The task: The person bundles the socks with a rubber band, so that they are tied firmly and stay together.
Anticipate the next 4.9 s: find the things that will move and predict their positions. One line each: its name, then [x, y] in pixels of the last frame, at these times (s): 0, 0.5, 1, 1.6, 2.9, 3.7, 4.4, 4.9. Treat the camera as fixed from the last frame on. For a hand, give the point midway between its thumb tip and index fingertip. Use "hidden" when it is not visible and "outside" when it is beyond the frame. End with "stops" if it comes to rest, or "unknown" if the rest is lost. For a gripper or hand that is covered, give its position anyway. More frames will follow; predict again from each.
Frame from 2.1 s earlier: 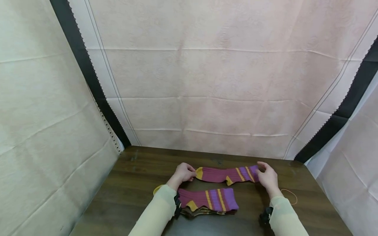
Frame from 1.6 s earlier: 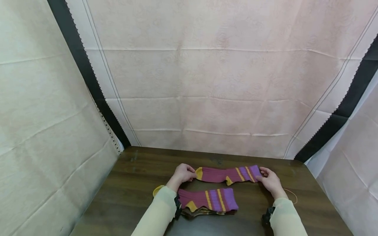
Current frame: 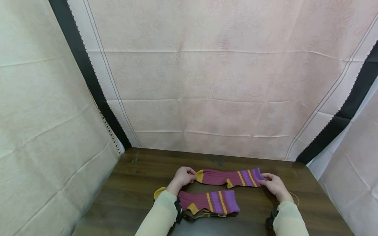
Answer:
maroon and purple striped sock: [229, 178] [227, 178] [222, 173] [212, 173] [197, 197] [196, 198] stops
left hand: [195, 177] [195, 175] [190, 166] [177, 160] [158, 181] [158, 187] [156, 191] [168, 168]
right hand: [258, 178] [258, 176] [252, 167] [246, 167] [234, 190] [231, 198] [232, 199] [226, 200]

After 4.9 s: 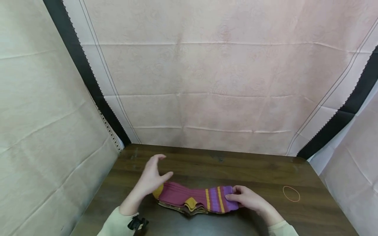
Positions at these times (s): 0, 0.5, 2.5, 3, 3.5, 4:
maroon and purple striped sock: [194, 197] [191, 193] [183, 189] stops
stack of striped socks: [194, 206] [194, 199] [190, 195] stops
yellow rubber band: [291, 193] [291, 193] [284, 190] [244, 200] [239, 194] [233, 186]
left hand: [168, 165] [221, 196] [213, 189] stops
right hand: [227, 197] [223, 184] [277, 190] [245, 183] [239, 191] [228, 183]

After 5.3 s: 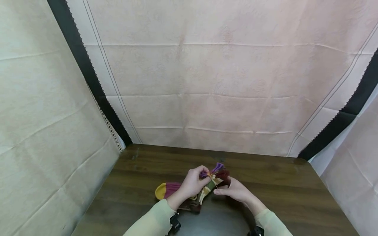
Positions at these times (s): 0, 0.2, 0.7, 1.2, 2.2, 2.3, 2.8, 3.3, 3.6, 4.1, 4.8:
yellow rubber band: [214, 182] [211, 180] [215, 183] [216, 180] [223, 190] [223, 190] [228, 189] [228, 190] [229, 191] [225, 192] [226, 193]
left hand: [209, 177] [208, 173] [201, 171] [202, 171] [217, 193] [217, 194] [217, 194] [219, 199] stops
right hand: [214, 185] [210, 191] [220, 184] [227, 173] [225, 188] [226, 189] [223, 188] [223, 187] [223, 191] [222, 186] [223, 193]

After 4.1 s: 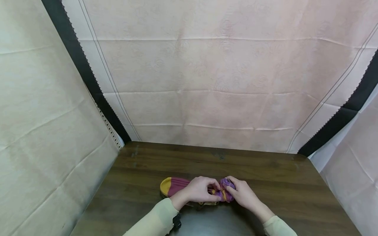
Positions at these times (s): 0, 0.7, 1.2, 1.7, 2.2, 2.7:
right hand: [222, 183] [223, 191] stops

